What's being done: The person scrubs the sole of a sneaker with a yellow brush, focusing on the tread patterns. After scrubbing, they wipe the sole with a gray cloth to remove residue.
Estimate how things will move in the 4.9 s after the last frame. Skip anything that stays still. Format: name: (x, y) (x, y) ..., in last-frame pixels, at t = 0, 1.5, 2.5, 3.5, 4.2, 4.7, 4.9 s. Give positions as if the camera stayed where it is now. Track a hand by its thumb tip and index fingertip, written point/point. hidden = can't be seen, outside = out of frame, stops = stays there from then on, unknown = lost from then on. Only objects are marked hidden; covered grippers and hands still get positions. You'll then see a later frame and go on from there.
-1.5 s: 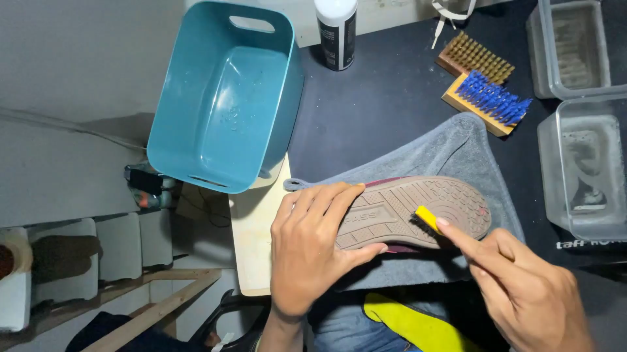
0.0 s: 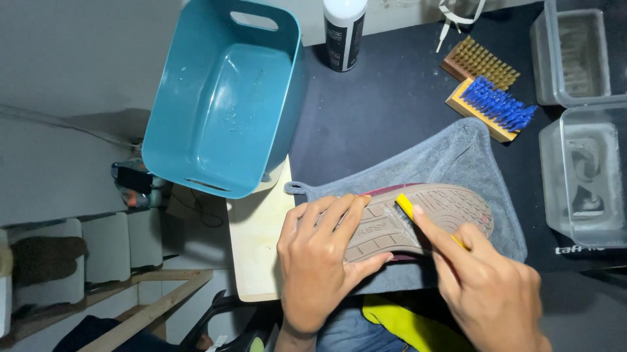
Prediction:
yellow long-handled brush: (412, 212) (433, 223) (409, 199) (444, 237) (450, 225) (470, 237) (429, 200)
right hand: (438, 245)/(420, 209) (477, 272)/(440, 218) (437, 239)/(413, 198) (475, 276)/(453, 234) (476, 261)/(454, 221) (492, 269)/(473, 228) (451, 232)/(432, 193)

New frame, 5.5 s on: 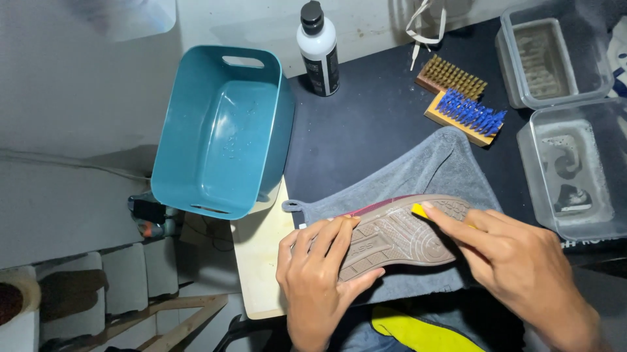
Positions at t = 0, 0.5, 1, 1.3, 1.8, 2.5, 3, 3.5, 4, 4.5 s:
maroon sneaker with tan sole: (390, 236) (390, 238) (384, 250) (387, 243) (388, 239) (391, 231) (388, 233) (389, 231) stops
yellow long-handled brush: (426, 214) (420, 209) (379, 233) (428, 208) (437, 204) (442, 248) (393, 230) (404, 245) (431, 258) (441, 267)
left hand: (388, 264)/(353, 221) (390, 264)/(350, 221) (393, 272)/(332, 216) (392, 272)/(336, 216) (392, 266)/(331, 209) (392, 258)/(337, 203) (392, 258)/(340, 203) (387, 258)/(345, 203) (383, 253)/(348, 210) (385, 252)/(349, 208)
right hand: (459, 238)/(425, 209) (447, 217)/(415, 200) (393, 238)/(373, 226) (444, 215)/(423, 200) (454, 215)/(429, 198) (454, 253)/(467, 264) (402, 236)/(416, 245) (414, 250)/(430, 262) (441, 265)/(463, 275) (454, 277)/(464, 273)

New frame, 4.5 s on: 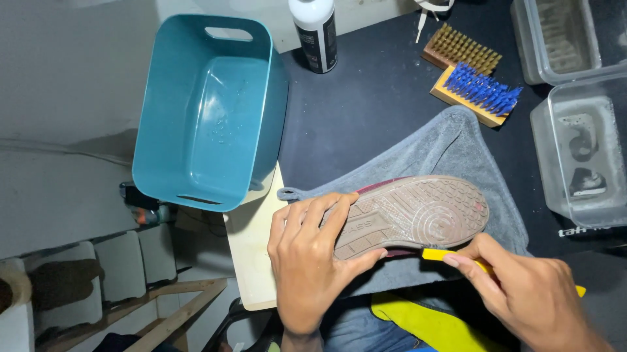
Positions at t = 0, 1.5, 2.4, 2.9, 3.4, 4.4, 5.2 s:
maroon sneaker with tan sole: (395, 217) (398, 218) (398, 221) (397, 225) (395, 226) (389, 224) (388, 229)
yellow long-handled brush: (446, 255) (402, 247) (538, 233) (603, 143) (546, 174) (426, 241) (404, 198)
left hand: (391, 244)/(352, 197) (387, 243)/(354, 200) (392, 246)/(351, 202) (393, 252)/(354, 205) (395, 251)/(355, 207) stops
right hand: (460, 266)/(470, 261) (409, 253)/(428, 252) (529, 239)/(535, 219) (599, 153)/(608, 114) unknown

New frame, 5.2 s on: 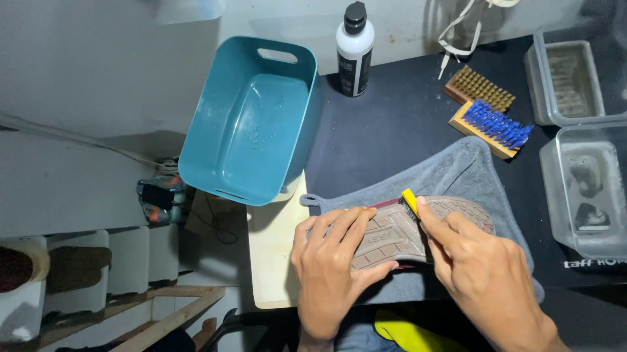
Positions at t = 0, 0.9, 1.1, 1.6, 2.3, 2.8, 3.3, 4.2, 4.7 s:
yellow long-handled brush: (416, 211) (461, 254) (471, 244) (449, 224) (465, 229) (466, 227) (435, 204) (442, 259) (448, 268)
right hand: (433, 243)/(417, 205) (485, 282)/(460, 239) (486, 267)/(471, 226) (468, 252)/(448, 214) (484, 260)/(464, 220) (483, 258)/(464, 220) (451, 228)/(435, 195) (453, 284)/(439, 241) (465, 292)/(444, 247)

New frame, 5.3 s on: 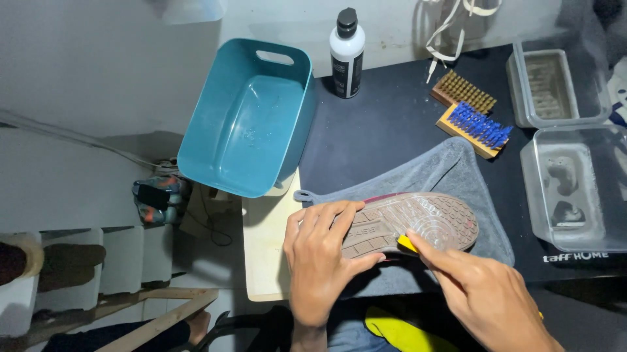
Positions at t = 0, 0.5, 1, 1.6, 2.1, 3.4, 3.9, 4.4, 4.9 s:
yellow long-handled brush: (413, 248) (388, 215) (397, 215) (408, 205) (486, 243) (387, 212) (372, 215) (404, 207) (458, 237)
left hand: (392, 250)/(360, 206) (392, 247)/(360, 205) (391, 250)/(358, 208) (387, 254)/(359, 209) (391, 250)/(362, 209) (388, 250)/(359, 209) (393, 252)/(342, 192) (395, 252)/(344, 193) (394, 253)/(343, 187)
right hand: (438, 270)/(409, 231) (404, 239)/(384, 202) (414, 234)/(394, 203) (421, 221)/(402, 193) (498, 256)/(478, 227) (392, 212)/(400, 218) (377, 214)/(383, 216) (409, 209)/(416, 212) (460, 244)/(470, 248)

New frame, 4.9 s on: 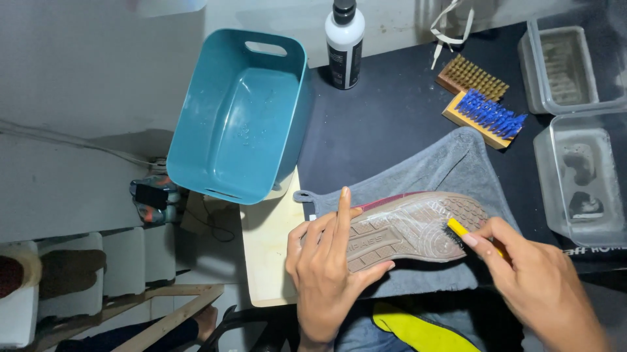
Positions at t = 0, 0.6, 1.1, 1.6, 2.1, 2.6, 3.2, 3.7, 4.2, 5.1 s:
yellow long-handled brush: (467, 236) (447, 262) (440, 237) (445, 212) (433, 220) (464, 233) (483, 223) (485, 208) (459, 210) (485, 239)
left hand: (402, 259)/(345, 194) (402, 255)/(346, 186) (401, 257)/(347, 186) (401, 254)/(350, 189) (401, 254)/(359, 198) (401, 258)/(354, 196) (403, 259)/(353, 194) (403, 259)/(354, 195) (402, 258)/(351, 193) (401, 258)/(356, 196)
right hand: (470, 243)/(480, 247) (450, 270)/(469, 272) (442, 249)/(462, 254) (445, 225)/(466, 233) (433, 228)/(453, 236) (466, 245)/(483, 251) (485, 229)/(505, 243) (480, 216)/(508, 227) (460, 216)/(485, 226) (487, 246)/(504, 259)

